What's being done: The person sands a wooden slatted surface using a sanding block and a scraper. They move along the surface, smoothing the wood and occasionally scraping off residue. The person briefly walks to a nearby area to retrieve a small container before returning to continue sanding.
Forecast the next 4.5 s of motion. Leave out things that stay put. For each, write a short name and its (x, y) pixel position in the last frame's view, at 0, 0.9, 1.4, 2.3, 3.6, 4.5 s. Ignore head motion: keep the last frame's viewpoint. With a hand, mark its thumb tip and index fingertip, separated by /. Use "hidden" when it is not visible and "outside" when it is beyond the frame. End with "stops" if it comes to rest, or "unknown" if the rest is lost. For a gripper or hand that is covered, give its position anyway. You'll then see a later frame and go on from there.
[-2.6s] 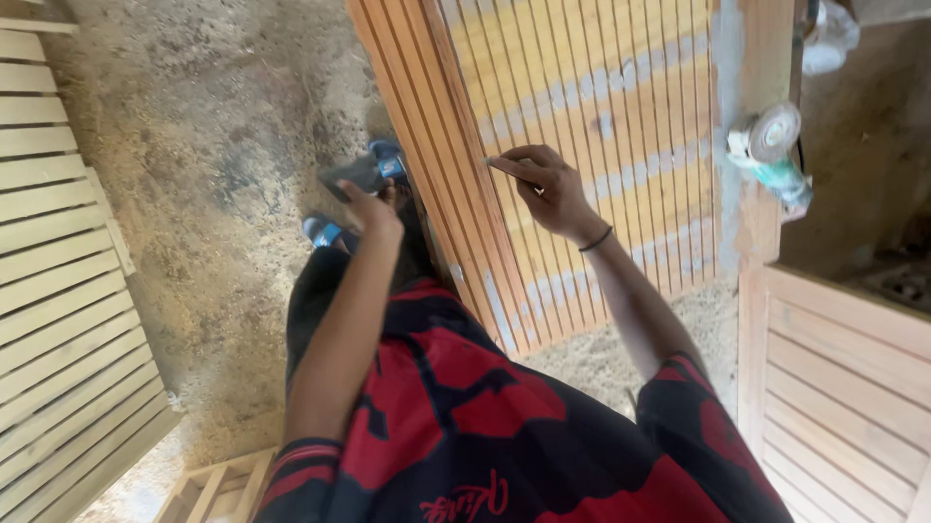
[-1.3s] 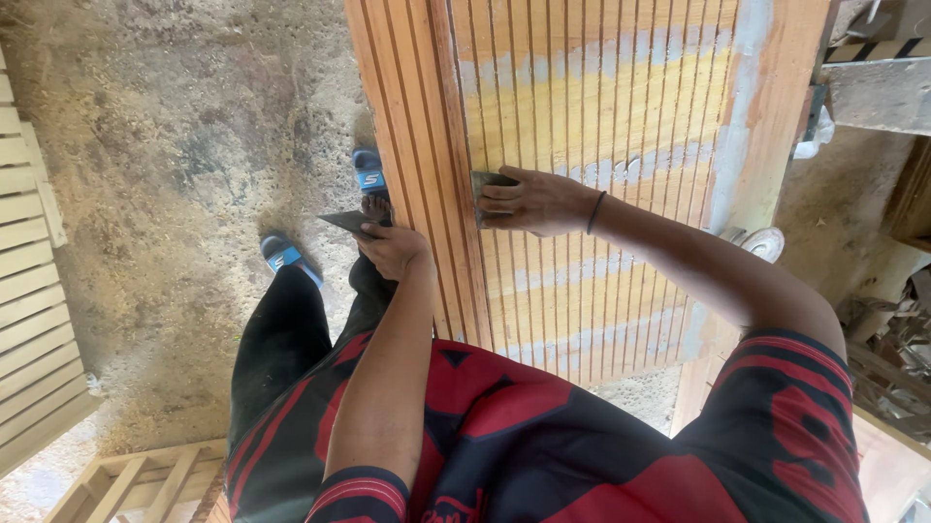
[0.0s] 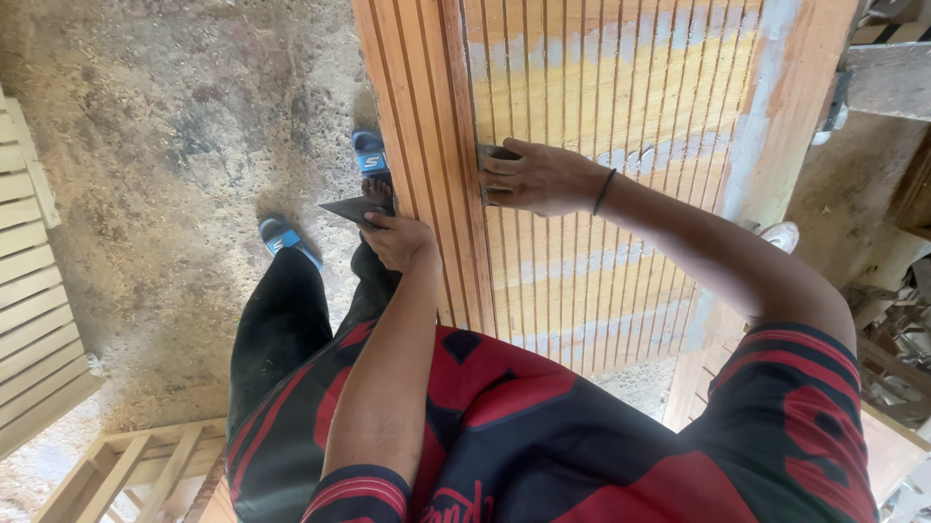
right hand: (524, 199)/(490, 197) (519, 202)/(496, 195) (517, 202)/(485, 196) (530, 199)/(487, 199) (501, 215)/(509, 203) (528, 191)/(489, 202)

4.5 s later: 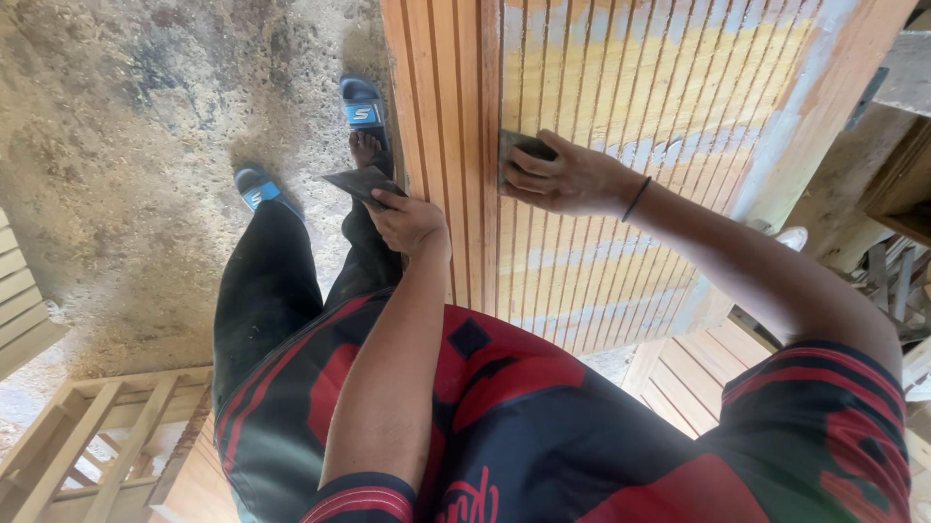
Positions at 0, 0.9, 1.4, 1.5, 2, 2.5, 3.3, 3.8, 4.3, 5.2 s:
large metal scraper plate: (362, 185) (361, 181) (358, 171) (349, 154) (342, 358) outside outside outside outside (505, 304)
small dark scraper blade: (521, 155) (553, 145) (517, 218) (507, 229) (432, 467) outside outside outside outside (506, 339)
left hand: (372, 188)/(366, 193) (373, 182)/(368, 188) (370, 180)/(373, 181) (351, 164)/(337, 150) (287, 334)/(338, 316) outside outside/(142, 511) outside outside (528, 284)/(536, 265)
right hand: (541, 173)/(499, 182) (558, 166)/(525, 154) (509, 242)/(494, 225) (517, 247)/(497, 227) (454, 476)/(465, 479) outside outside outside outside (499, 339)/(510, 331)

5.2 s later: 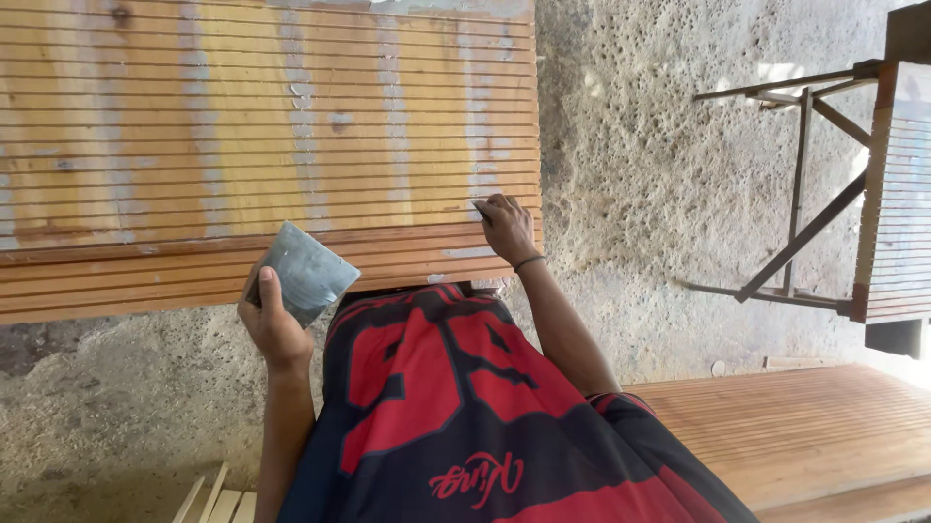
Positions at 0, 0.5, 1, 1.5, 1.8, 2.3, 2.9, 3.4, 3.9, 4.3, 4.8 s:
large metal scraper plate: (305, 272) (312, 259) (342, 256) (320, 264) (331, 262) (333, 246) (337, 242) (328, 244) (352, 235) (340, 241) (326, 248)
small dark scraper blade: (483, 209) (479, 214) (484, 205) (483, 200) (487, 205) (488, 200) (486, 176) (489, 211) (487, 209) (484, 157) (482, 147)
left hand: (264, 270)/(282, 250) (274, 252)/(297, 241) (305, 247)/(326, 236) (278, 258)/(298, 243) (293, 252)/(312, 240) (291, 238)/(313, 223) (297, 233)/(319, 226) (289, 229)/(309, 217) (318, 221)/(339, 215) (301, 226)/(322, 216) (290, 233)/(309, 225)
right hand: (482, 216)/(475, 205) (478, 226)/(473, 204) (488, 221)/(480, 215) (482, 207)/(474, 193) (480, 214)/(475, 195) (483, 205)/(478, 204) (484, 195)/(470, 186) (491, 220)/(479, 208) (480, 225)/(473, 215) (482, 166)/(473, 149) (473, 158)/(467, 140)

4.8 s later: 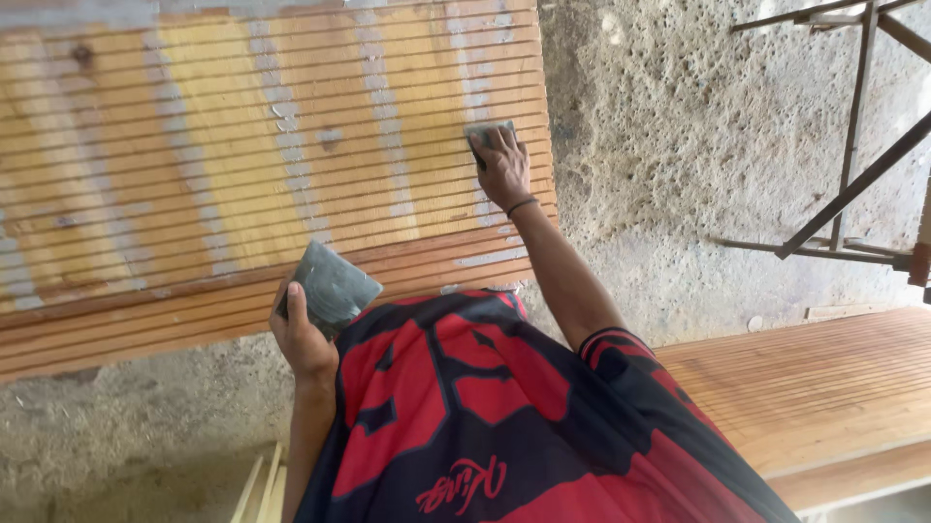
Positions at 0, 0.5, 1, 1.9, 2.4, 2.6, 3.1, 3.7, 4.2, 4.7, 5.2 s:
large metal scraper plate: (332, 288) (326, 285) (426, 232) (520, 282) (681, 368) (721, 320) (831, 296) outside (416, 298) (476, 284) (486, 179)
small dark scraper blade: (487, 139) (495, 122) (477, 245) (623, 312) (765, 366) (827, 363) (930, 317) (758, 41) outside outside outside
left hand: (292, 280)/(311, 265) (275, 283)/(301, 265) (382, 217)/(407, 208) (507, 243)/(529, 250) (705, 343)/(694, 339) (744, 293)/(727, 281) (860, 272)/(859, 258) outside (409, 333)/(384, 311) (479, 315)/(460, 292) (498, 211)/(475, 200)
right hand: (480, 153)/(471, 134) (494, 125)/(487, 129) (497, 275)/(473, 249) (629, 321)/(634, 306) (774, 353)/(780, 352) (836, 355)/(836, 354) (908, 335)/outside (747, 50)/(736, 31) outside/(516, 5) outside outside

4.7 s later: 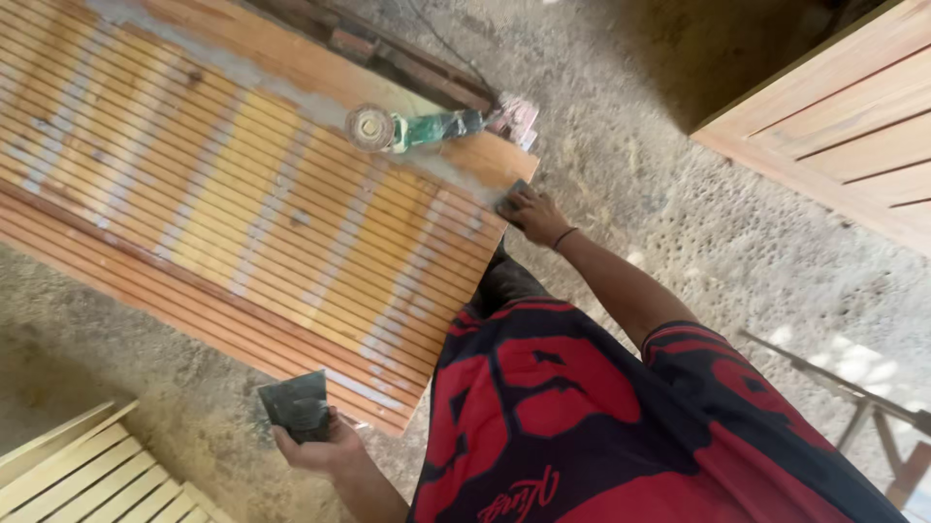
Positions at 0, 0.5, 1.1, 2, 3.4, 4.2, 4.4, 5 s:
large metal scraper plate: (295, 405) (351, 334) (558, 141) outside outside outside outside outside
small dark scraper blade: (514, 200) (512, 177) (625, 37) outside outside outside outside outside
left hand: (271, 432)/(278, 402) (330, 364)/(332, 343) (529, 140)/(526, 131) outside outside outside outside outside
right hand: (510, 220)/(495, 212) (522, 204)/(501, 185) (639, 14)/(619, 22) outside outside outside outside outside

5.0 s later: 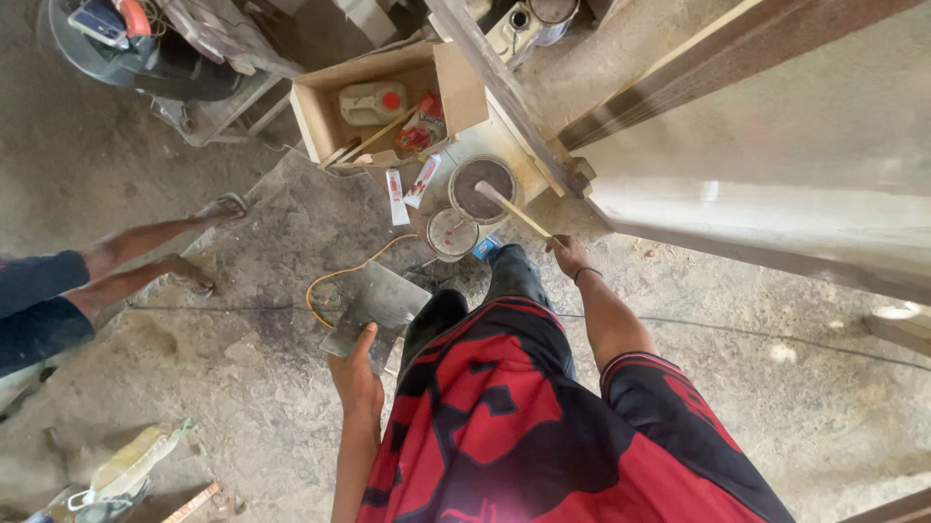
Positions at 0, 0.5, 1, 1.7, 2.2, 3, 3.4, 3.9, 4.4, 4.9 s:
large metal scraper plate: (386, 302) (391, 306) (373, 302) (285, 325) (233, 402) (199, 447) (218, 391) (252, 351) (275, 344) (293, 339)
small dark scraper blade: (351, 336) (359, 337) (342, 333) (259, 359) (206, 431) (162, 474) (202, 423) (248, 393) (260, 382) (255, 369)
wooden stirring stick: (518, 214) (517, 210) (502, 213) (317, 320) (158, 452) outside (157, 458) (452, 237) (467, 250) (467, 250)
left hand: (373, 328)/(358, 310) (378, 329)/(363, 315) (351, 324)/(339, 309) (259, 349)/(244, 332) (196, 418)/(197, 400) (151, 469)/(162, 445) (186, 411)/(184, 390) (241, 383)/(239, 368) (256, 370)/(254, 354) (264, 364)/(245, 343)
right hand: (543, 233)/(544, 244) (538, 219)/(537, 248) (528, 223)/(541, 244) (402, 280)/(420, 262) (249, 361)/(217, 346) (212, 382)/(136, 417) (267, 354)/(248, 343) (483, 211)/(501, 195) (371, 231)/(375, 225) (302, 316)/(288, 315)

